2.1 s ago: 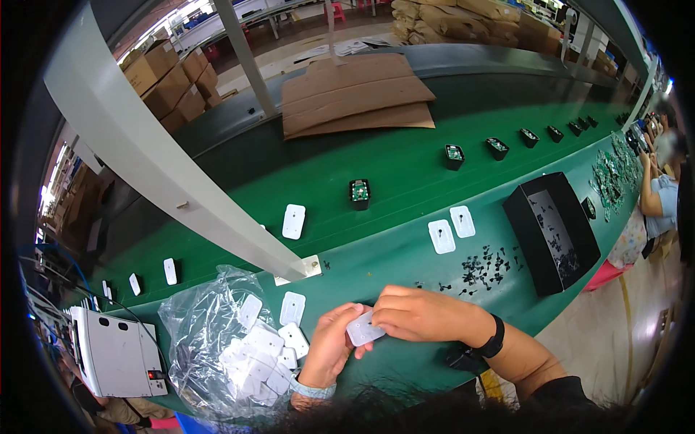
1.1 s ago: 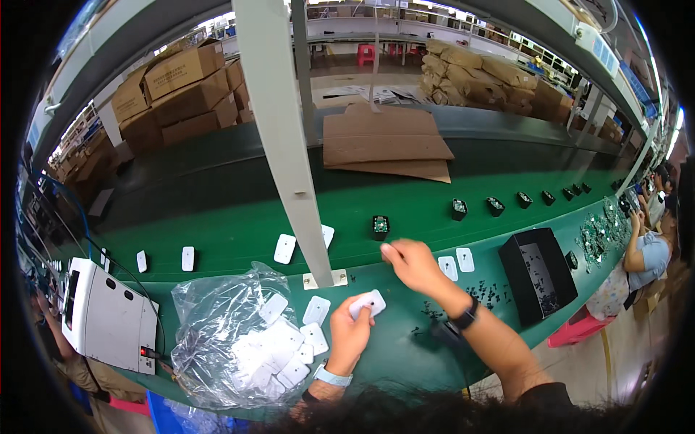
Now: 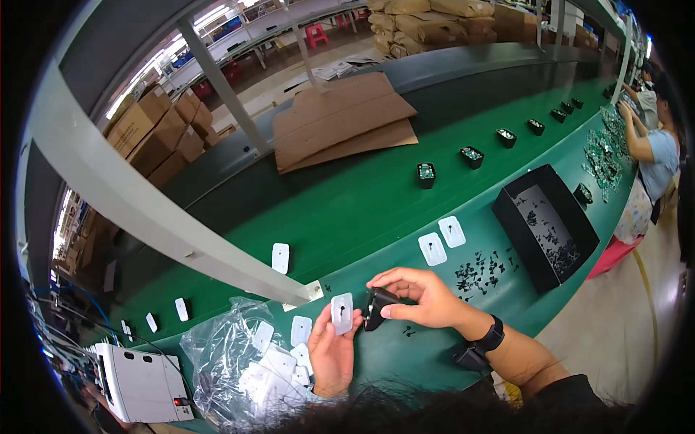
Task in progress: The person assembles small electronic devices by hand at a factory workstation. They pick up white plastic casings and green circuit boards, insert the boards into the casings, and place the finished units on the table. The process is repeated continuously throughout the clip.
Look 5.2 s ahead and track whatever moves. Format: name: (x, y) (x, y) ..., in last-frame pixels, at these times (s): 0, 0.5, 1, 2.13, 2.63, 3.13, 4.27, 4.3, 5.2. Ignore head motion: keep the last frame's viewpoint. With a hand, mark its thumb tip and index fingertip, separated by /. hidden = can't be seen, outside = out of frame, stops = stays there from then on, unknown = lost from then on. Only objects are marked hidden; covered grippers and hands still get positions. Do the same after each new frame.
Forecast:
white plastic cover: (342, 312) (361, 308) (354, 313) (306, 253) stops
white plastic cover: (301, 331) (301, 331) (301, 331) (305, 321) (338, 317) (371, 325) (360, 313) (358, 312) (352, 317)
black housing with circuit board: (426, 175) (426, 175) (426, 175) (426, 175) (426, 175) (426, 175) (404, 189) (403, 190) (363, 319)
left hand: (327, 323)/(333, 301) (358, 332)/(352, 311) (368, 327)/(355, 309) (316, 331)/(308, 320) (350, 322)/(340, 308) (378, 335)/(369, 311) (358, 314)/(360, 296) (356, 313)/(358, 296) (350, 328)/(350, 305)
right hand: (383, 314)/(374, 286) (378, 318)/(370, 298) (373, 316)/(365, 297) (398, 305)/(396, 305) (417, 327)/(420, 323) (389, 326)/(392, 319) (395, 203)/(396, 185) (392, 201)/(393, 184) (374, 321)/(371, 300)

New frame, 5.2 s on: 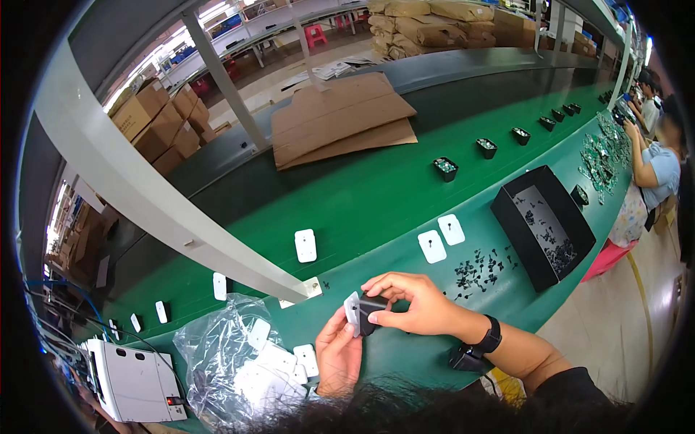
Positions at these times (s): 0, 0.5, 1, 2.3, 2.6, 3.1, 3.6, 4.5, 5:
white plastic cover: (353, 314) (362, 310) (355, 317) (322, 242) stops
white plastic cover: (306, 360) (306, 360) (306, 360) (337, 331) (355, 327) (368, 327) (372, 328) (360, 330) (342, 321)
black housing with circuit board: (445, 168) (445, 168) (445, 168) (445, 168) (445, 168) (445, 168) (445, 168) (445, 168) (377, 223)
left hand: (350, 325)/(349, 302) (364, 329)/(357, 306) (372, 329)/(358, 312) (331, 323)/(324, 319) (353, 326)/(337, 310) (372, 332)/(347, 308) (383, 334)/(358, 310) (362, 325)/(350, 307) (346, 319)/(339, 300)
right hand: (375, 318)/(371, 297) (375, 319)/(368, 298) (375, 318)/(367, 298) (412, 333)/(411, 331) (407, 334)/(410, 325) (389, 320)/(390, 313) (380, 326)/(381, 319) (373, 293)/(375, 271) (394, 221)/(383, 207)

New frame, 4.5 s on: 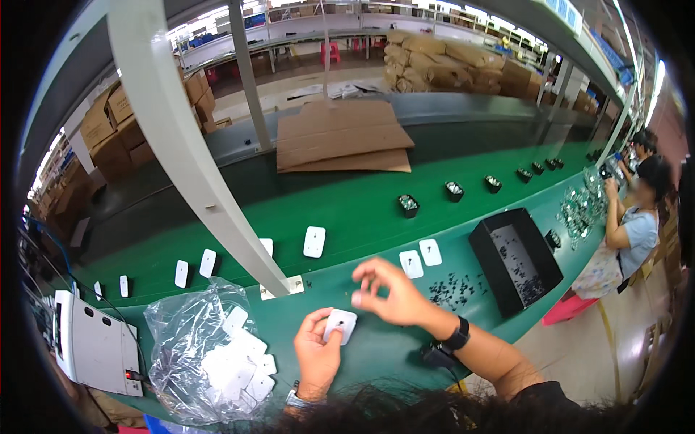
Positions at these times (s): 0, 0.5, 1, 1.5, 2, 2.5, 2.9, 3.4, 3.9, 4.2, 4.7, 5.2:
white plastic cover: (340, 327) (324, 316) (332, 311) (337, 308) (345, 309) (346, 312) (345, 313) (340, 312) (348, 311) (341, 309) (345, 318) (347, 320)
black housing with circuit board: (407, 205) (378, 225) (364, 323) (366, 311) (359, 313) (357, 313) (356, 315) (352, 309) (364, 306) (360, 306) (358, 318) (359, 318)
left hand: (340, 325)/(330, 306) (326, 316)/(321, 299) (313, 310)/(329, 296) (320, 317)/(328, 307) (337, 323)/(339, 309) (346, 331)/(340, 311) (346, 334)/(338, 312) (347, 329)/(332, 308) (344, 313)/(341, 300) (352, 318)/(336, 298) (330, 316)/(334, 304) (343, 329)/(339, 307)
right hand: (355, 295)/(360, 275) (383, 234)/(375, 221) (370, 335)/(365, 317) (366, 320)/(366, 300) (361, 321)/(360, 301) (361, 320)/(358, 300) (361, 323)/(352, 304) (357, 317)/(349, 300) (359, 313)/(360, 292) (357, 313)/(356, 289) (361, 323)/(349, 300) (361, 325)/(350, 302)

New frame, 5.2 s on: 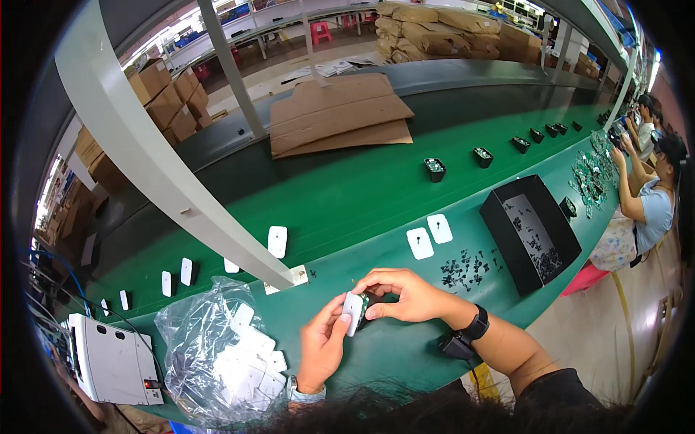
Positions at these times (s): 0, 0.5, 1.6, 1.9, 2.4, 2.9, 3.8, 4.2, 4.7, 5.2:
white plastic cover: (352, 312) (332, 304) (333, 316) (335, 315) (333, 315) (339, 321) (351, 320) (352, 319) (351, 319) (310, 306)
black housing with circuit board: (364, 310) (354, 321) (366, 312) (363, 311) (356, 314) (361, 318) (331, 309) stops
left hand: (351, 320)/(345, 296) (329, 309)/(345, 295) (332, 311)/(342, 296) (351, 319)/(345, 298) (343, 319)/(343, 299) (349, 317)/(348, 309) (358, 324)/(359, 306) (358, 324)/(355, 306) (353, 323)/(355, 307) (308, 309)/(311, 298)
right hand: (368, 316)/(355, 293) (374, 325)/(359, 307) (376, 313)/(360, 291) (371, 312)/(366, 302) (371, 310)/(368, 303) (372, 307)/(368, 301) (364, 317)/(362, 312) (363, 317)/(365, 312) (359, 323)/(353, 306) (362, 317)/(337, 279)

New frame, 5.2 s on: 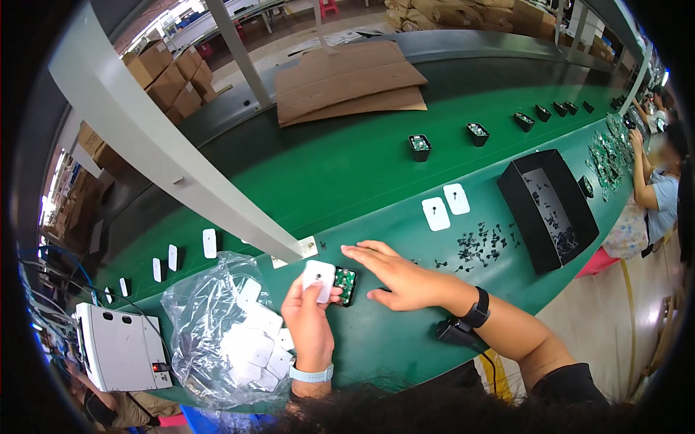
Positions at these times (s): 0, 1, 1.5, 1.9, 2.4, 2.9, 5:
white plastic cover: (318, 281) (342, 288) (348, 286) (342, 279) (354, 281) (359, 278) (367, 294)
black housing with circuit board: (343, 286) (382, 301) (387, 297) (385, 280) (375, 276) (373, 277) (379, 314)
left hand: (316, 283)/(319, 271) (342, 291)/(340, 274) (322, 288)/(346, 274) (327, 287)/(339, 265) (346, 292)/(352, 273) (356, 296)/(356, 276) (373, 301)/(366, 280)
right hand: (373, 292)/(347, 252) (391, 306)/(353, 287) (394, 303)/(358, 280) (391, 286)/(376, 256) (380, 287)/(373, 258) (377, 290)/(370, 261) (380, 291)/(383, 285)

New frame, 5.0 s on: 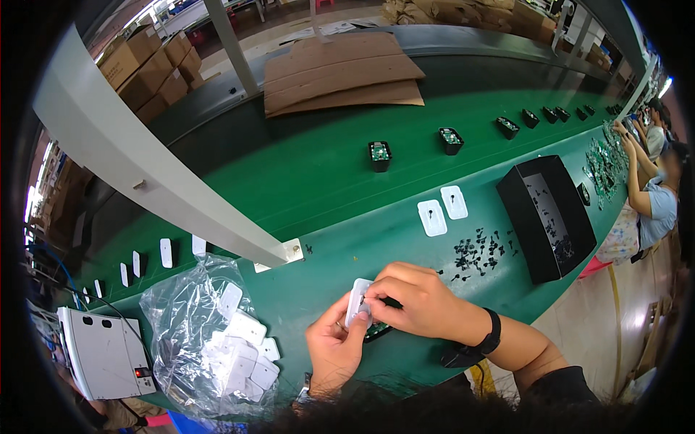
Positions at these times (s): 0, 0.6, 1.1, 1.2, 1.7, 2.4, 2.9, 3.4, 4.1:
white plastic cover: (358, 304) (351, 308) (358, 311) (358, 310) (356, 310) (336, 290) (354, 295) (361, 299) (343, 271)
black housing with circuit board: (377, 329) (377, 329) (377, 329) (377, 329) (377, 329) (383, 303) (379, 294) (374, 296) (350, 273)
left hand: (364, 311)/(357, 287) (345, 308)/(357, 296) (352, 313)/(362, 298) (353, 312)/(363, 297) (328, 304)/(359, 295) (320, 298)/(331, 268) (353, 306)/(350, 273) (365, 312)/(361, 281) (354, 303)/(328, 282)
right hand: (373, 302)/(377, 296) (367, 324)/(351, 281) (374, 320)/(365, 310) (375, 320)/(368, 310) (380, 317)/(372, 295) (385, 308)/(377, 275) (379, 295)/(384, 272) (376, 299)/(379, 275) (346, 268)/(337, 240)

